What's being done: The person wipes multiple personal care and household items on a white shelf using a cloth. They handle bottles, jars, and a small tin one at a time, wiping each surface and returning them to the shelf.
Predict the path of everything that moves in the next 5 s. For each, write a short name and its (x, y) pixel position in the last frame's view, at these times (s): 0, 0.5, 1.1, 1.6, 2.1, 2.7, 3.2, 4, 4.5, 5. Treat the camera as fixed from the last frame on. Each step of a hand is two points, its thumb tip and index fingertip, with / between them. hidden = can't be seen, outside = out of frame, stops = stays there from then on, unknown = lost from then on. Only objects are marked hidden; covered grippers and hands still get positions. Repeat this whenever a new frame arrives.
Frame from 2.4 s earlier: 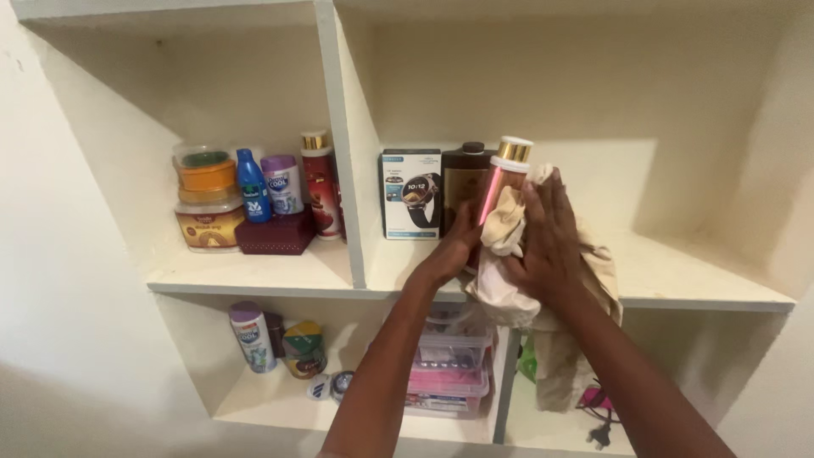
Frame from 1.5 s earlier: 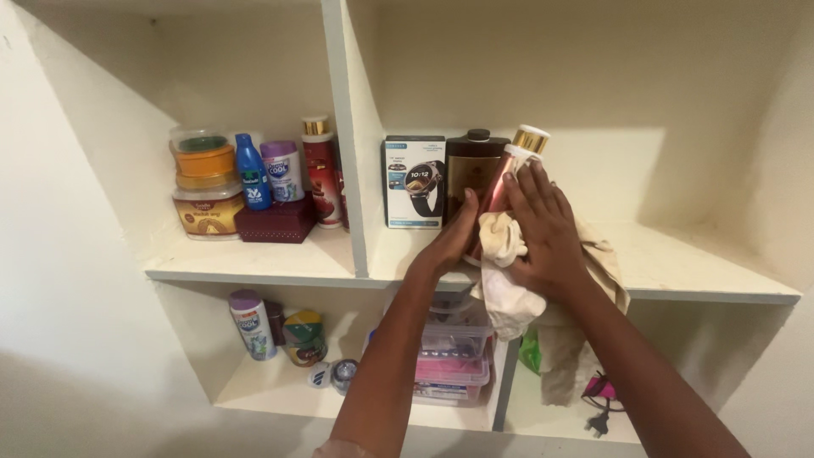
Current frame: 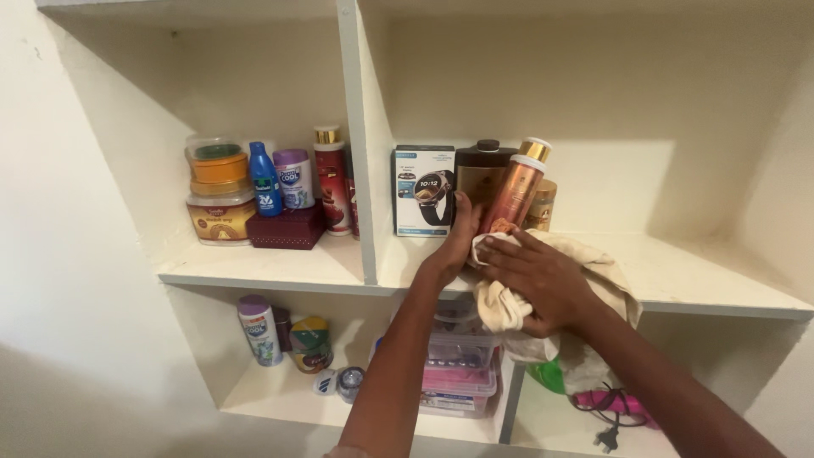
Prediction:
cream cleaning cloth: (566, 299) (559, 307) (569, 307) (565, 314) stops
left hand: (455, 194)/(489, 204) (472, 197)/(503, 210) (463, 199)/(501, 207) (480, 204)/(512, 214) (475, 201)/(509, 226) (455, 196)/(487, 214) (481, 204)/(496, 230) (469, 197)/(491, 208) (455, 196)/(498, 220) (499, 214)/(502, 212)
right hand: (510, 314)/(482, 265) (507, 268)/(508, 204) (509, 312)/(482, 252) (502, 274)/(509, 208) (506, 301)/(488, 240) (505, 298)/(488, 236) (524, 265)/(526, 198) (513, 260)/(523, 192) (511, 308)/(479, 256) (516, 262)/(538, 187)

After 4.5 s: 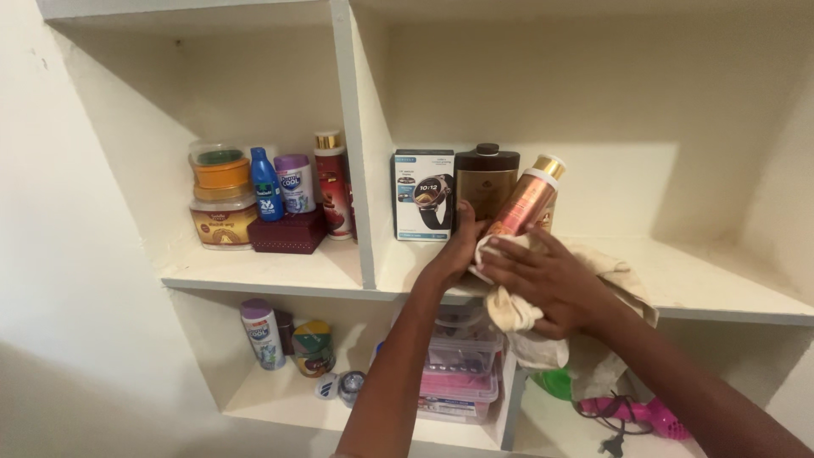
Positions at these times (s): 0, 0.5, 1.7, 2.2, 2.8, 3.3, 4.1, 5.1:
copper-red bottle with gold cap: (519, 218) (512, 223) (510, 225) (513, 221) (507, 226) (510, 224) stops
left hand: (458, 202)/(502, 226) (501, 220)/(506, 217) (490, 215)/(499, 210) (479, 205)/(497, 211) (490, 213)/(502, 215) (479, 207)/(500, 213) (484, 215)/(502, 216) (488, 212)/(511, 222)
right hand: (514, 315)/(482, 263) (519, 269)/(540, 194) (516, 272)/(528, 203) (517, 328)/(482, 270) (521, 273)/(526, 206) (508, 307)/(491, 246) (505, 282)/(513, 213) (512, 267)/(523, 198)

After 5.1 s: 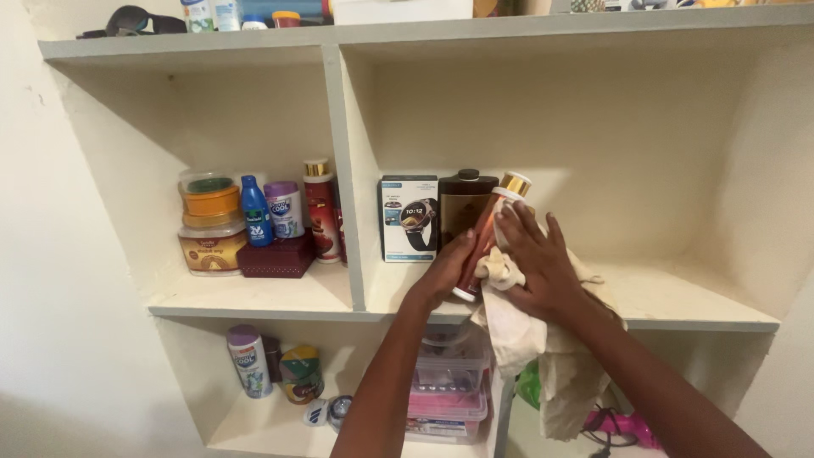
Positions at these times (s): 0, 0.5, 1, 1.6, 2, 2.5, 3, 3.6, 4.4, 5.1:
left hand: (469, 230)/(491, 239) (443, 221)/(485, 232) (450, 222)/(484, 231) (451, 221)/(480, 236) (462, 226)/(481, 239) (450, 227)/(457, 221) (464, 227)/(478, 237) (454, 226)/(466, 232) (461, 230)/(477, 232) (457, 226)/(477, 233)
right hand: (493, 281)/(500, 216) (490, 332)/(460, 278) (483, 302)/(477, 245) (492, 336)/(462, 285) (489, 290)/(490, 232) (493, 325)/(460, 277) (489, 285)/(498, 222) (493, 327)/(461, 277) (492, 298)/(482, 239) (482, 295)/(474, 240)

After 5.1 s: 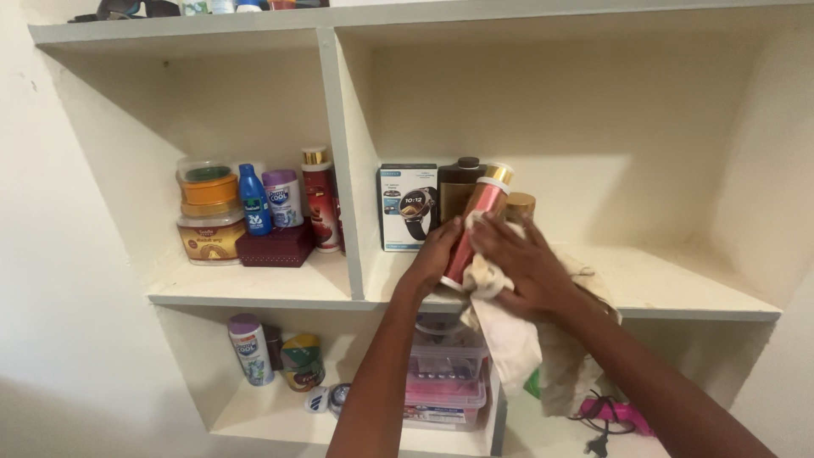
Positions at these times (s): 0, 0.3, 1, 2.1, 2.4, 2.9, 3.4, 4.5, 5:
left hand: (456, 217)/(476, 224) (475, 230)/(478, 219) (445, 216)/(455, 205) (446, 210)/(470, 214) (447, 214)/(473, 217) (446, 212)/(477, 211) (438, 212)/(470, 208) (464, 219)/(462, 216) (475, 228)/(466, 213)
right hand: (481, 286)/(473, 231) (495, 271)/(500, 207) (481, 319)/(453, 277) (488, 323)/(452, 282) (479, 279)/(470, 222) (476, 276)/(473, 220) (465, 296)/(454, 251) (470, 277)/(483, 211) (479, 275)/(500, 206)

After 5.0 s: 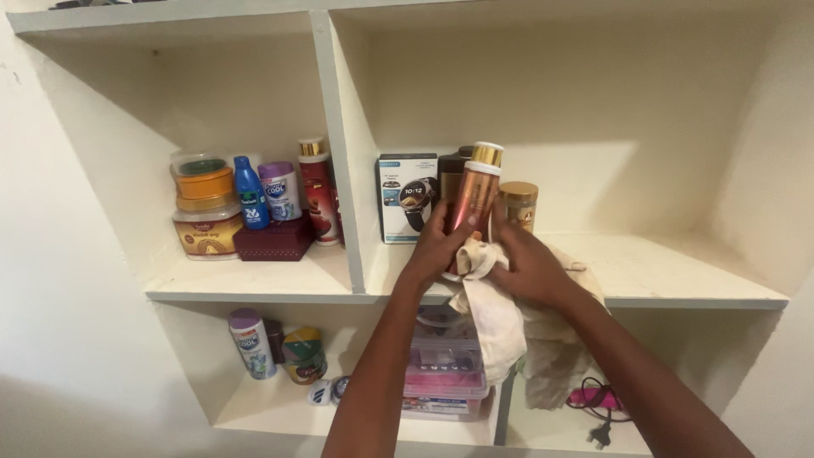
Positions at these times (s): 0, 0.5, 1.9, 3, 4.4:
copper-red bottle with gold cap: (472, 209) (470, 210) (561, 195) (549, 186) (557, 182)
cream cleaning cloth: (525, 314) (555, 317) (676, 301) stops
left hand: (475, 218)/(466, 201) (477, 222)/(457, 194) (569, 256)/(533, 211) (558, 240)/(534, 239) (590, 241)/(564, 245)
right hand: (479, 266)/(501, 194) (511, 280)/(514, 232) (660, 243)/(648, 221) (666, 242)/(651, 222) (650, 256)/(651, 225)

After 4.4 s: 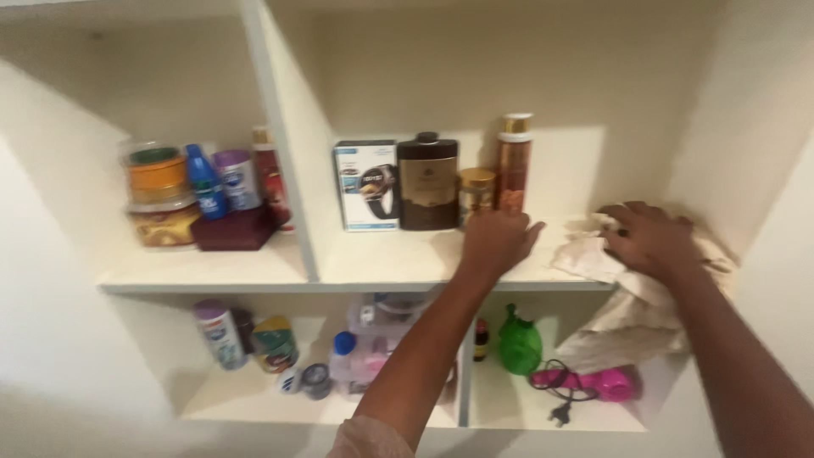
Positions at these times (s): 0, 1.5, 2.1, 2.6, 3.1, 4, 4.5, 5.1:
cream cleaning cloth: (632, 289) (573, 274) (559, 283) (581, 296) (583, 316) (570, 271) (493, 286) (503, 285)
jar with green and yellow lid: (275, 345) (280, 340) (271, 338) (338, 362) (459, 221) (474, 232) stops
left hand: (545, 226)/(522, 231) (299, 352)/(258, 328) (289, 347)/(250, 324) (360, 386)/(314, 336) (478, 240)/(436, 180) (487, 255)/(455, 197) (483, 256)/(470, 210) (488, 267)/(464, 223)
right hand: (608, 241)/(609, 209) (560, 240)/(562, 236) (562, 245)/(561, 241) (558, 243)/(573, 233) (546, 263)/(559, 230) (569, 197)/(598, 174) (442, 222)/(467, 163) (460, 178)/(488, 163)

